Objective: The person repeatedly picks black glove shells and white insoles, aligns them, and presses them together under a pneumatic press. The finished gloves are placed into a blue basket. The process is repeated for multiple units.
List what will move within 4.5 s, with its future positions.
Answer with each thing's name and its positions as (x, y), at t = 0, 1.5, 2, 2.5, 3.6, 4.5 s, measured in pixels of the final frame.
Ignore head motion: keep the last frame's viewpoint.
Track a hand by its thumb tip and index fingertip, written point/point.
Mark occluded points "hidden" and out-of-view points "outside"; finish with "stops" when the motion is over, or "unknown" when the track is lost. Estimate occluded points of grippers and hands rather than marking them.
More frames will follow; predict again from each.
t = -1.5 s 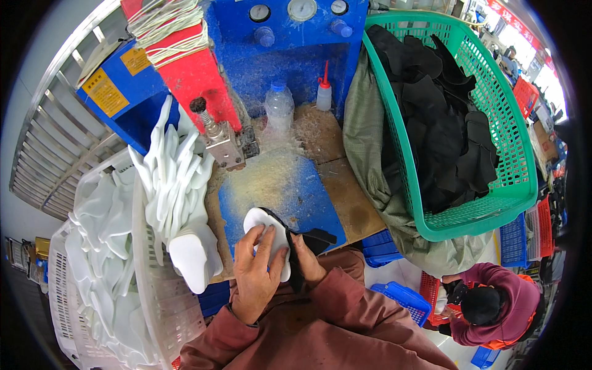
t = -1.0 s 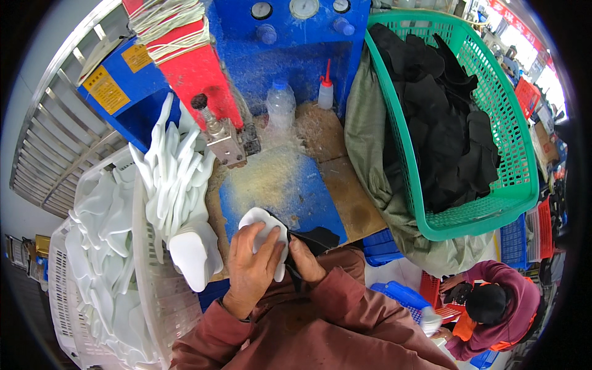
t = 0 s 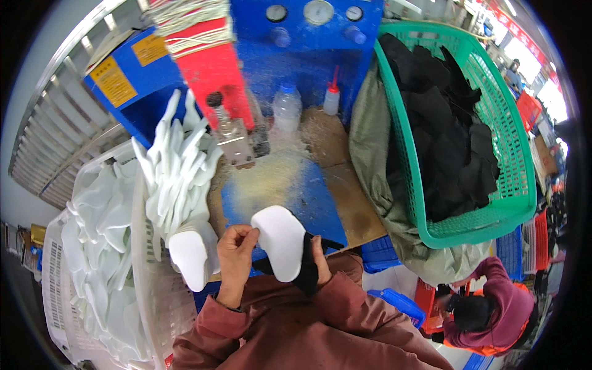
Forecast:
black fabric piece: (308, 264) (323, 240) (418, 288) (414, 335) hidden (400, 356)
white foam insole: (280, 240) (287, 208) (386, 285) hidden hidden hidden
black fabric piece: hidden hidden hidden hidden (434, 146) (382, 209)
left hand: (254, 232)/(251, 232) (340, 284)/(315, 245) (314, 298)/(321, 283) (176, 257)/(176, 242) (181, 249)/(176, 230) (331, 233)/(342, 200)
right hand: (313, 232)/(279, 228) (301, 232)/(290, 215) (405, 285)/(390, 287) (399, 325)/(403, 321) (442, 154)/(451, 137) (419, 206)/(413, 215)

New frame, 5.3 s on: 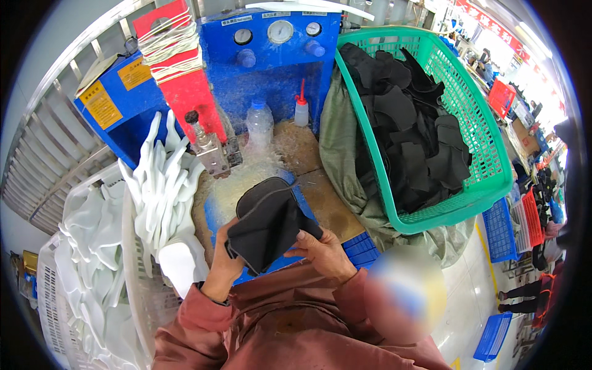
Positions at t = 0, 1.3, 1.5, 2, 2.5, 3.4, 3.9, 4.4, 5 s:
black fabric piece: (268, 225) (278, 221) (268, 220) (265, 256) (272, 266) (254, 205) (258, 185) (231, 202) (258, 213)
left hand: (257, 229)/(259, 215) (251, 234)/(253, 226) (267, 244)/(268, 237) (279, 273)/(282, 267) (288, 292)/(292, 284) (274, 249)/(277, 235) (272, 228)/(276, 212) (249, 243)/(253, 233) (274, 266)/(281, 253)
right hand: (298, 233)/(288, 226) (299, 249)/(282, 241) (297, 232)/(277, 225) (286, 247)/(264, 260) (290, 257)/(261, 275) (274, 178)/(238, 181) (272, 159)/(237, 159) (255, 174)/(219, 178) (288, 188)/(246, 195)

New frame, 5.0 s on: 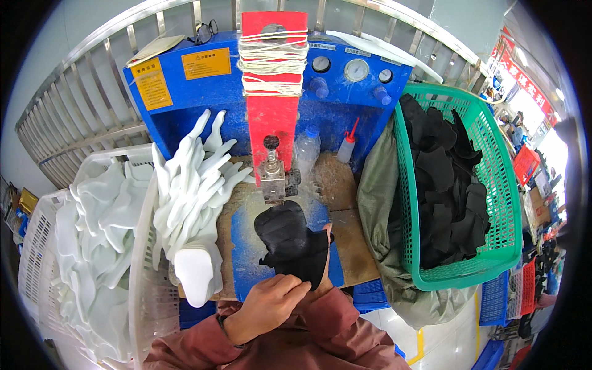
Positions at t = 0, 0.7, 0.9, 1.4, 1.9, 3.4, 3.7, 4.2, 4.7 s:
black fabric piece: (292, 242) (297, 226) (281, 234) (275, 229) (298, 226) (289, 230) (307, 231) (311, 237) (301, 247)
left hand: (297, 296)/(307, 285) (297, 270)/(305, 259) (289, 280)/(298, 270) (260, 280)/(264, 269) (201, 260)/(200, 245) (184, 259)/(181, 254) (191, 259)/(189, 252) (195, 254)/(194, 251) (180, 252)/(180, 247)
right hand: (324, 223)/(282, 221) (327, 202)/(291, 189) (314, 210)/(275, 202) (306, 202)/(266, 196) (328, 198)/(293, 187) (318, 200)/(281, 191) (339, 210)/(303, 200) (339, 218)/(309, 211) (330, 226)/(296, 220)

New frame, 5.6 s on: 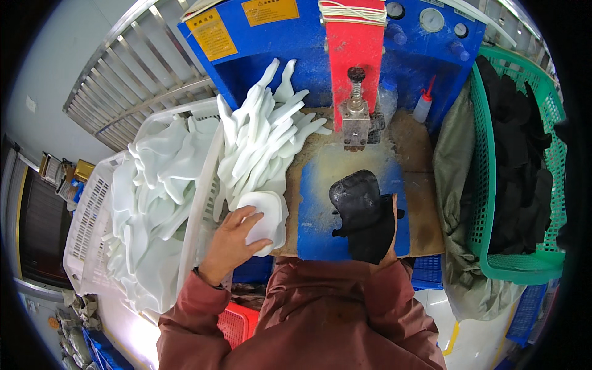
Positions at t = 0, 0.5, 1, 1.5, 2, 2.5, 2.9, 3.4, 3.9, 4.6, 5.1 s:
black fabric piece: (364, 215) (364, 218) (363, 219) (360, 220) (360, 220) (359, 221) (359, 222) (363, 223) (372, 223) (373, 234) (374, 242)
white foam insole: (262, 220) (260, 222) (265, 220) (267, 223) (266, 224) (266, 223) (266, 224) (260, 223) (351, 246) (350, 232) (348, 232)
left hand: (264, 239)/(260, 218) (260, 228)/(257, 214) (273, 222)/(262, 209) (261, 222)/(279, 202) (264, 217)/(274, 202) (265, 217)/(270, 208) (263, 215)/(269, 207) (241, 219)/(249, 212) (336, 222)/(343, 213) (340, 203)/(340, 196) (342, 203)/(340, 197)
right hand: (392, 195)/(363, 184) (392, 197)/(362, 185) (391, 197)/(360, 187) (386, 200)/(358, 189) (387, 198)/(358, 187) (386, 199)/(357, 188) (387, 202)/(359, 188) (394, 205)/(361, 193) (394, 217)/(352, 205) unknown

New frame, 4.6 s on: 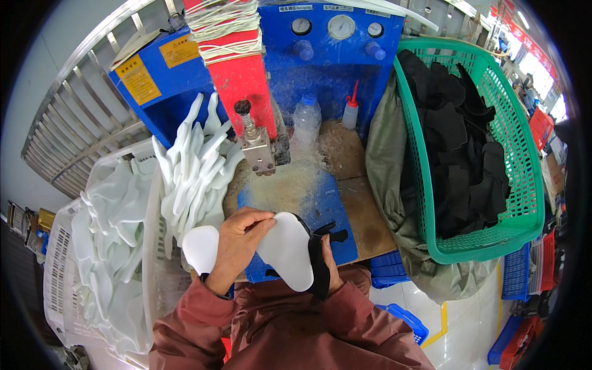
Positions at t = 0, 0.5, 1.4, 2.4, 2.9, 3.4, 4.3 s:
black fabric piece: (313, 247) (317, 254) (311, 254) (335, 262) (332, 262) (327, 260) (367, 282)
white foam insole: (287, 250) (287, 250) (284, 242) (306, 240) (302, 242) (300, 243) (352, 252)
left hand: (271, 224)/(271, 217) (274, 224)/(271, 219) (292, 247)/(298, 232) (282, 239)/(280, 241) (277, 239)/(271, 236) (266, 236)/(256, 213) (356, 340)/(363, 313)

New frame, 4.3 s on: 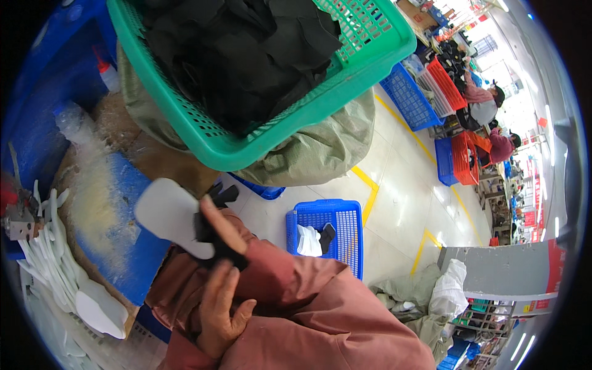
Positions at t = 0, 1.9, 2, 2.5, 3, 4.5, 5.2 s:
black fabric piece: hidden outside outside (110, 203) (108, 239) (122, 269) (92, 232)
left hand: (252, 301)/(232, 269) (176, 273)/(171, 255) (173, 273)/(167, 255) (159, 268)/(59, 215) (70, 277)/(74, 263) (128, 293)/(125, 275) (123, 271)/(111, 252)
right hand: (211, 211)/(187, 213) outside outside (169, 160)/(145, 141) (178, 187)/(172, 174) (128, 263)/(111, 263) (112, 185)/(81, 210)

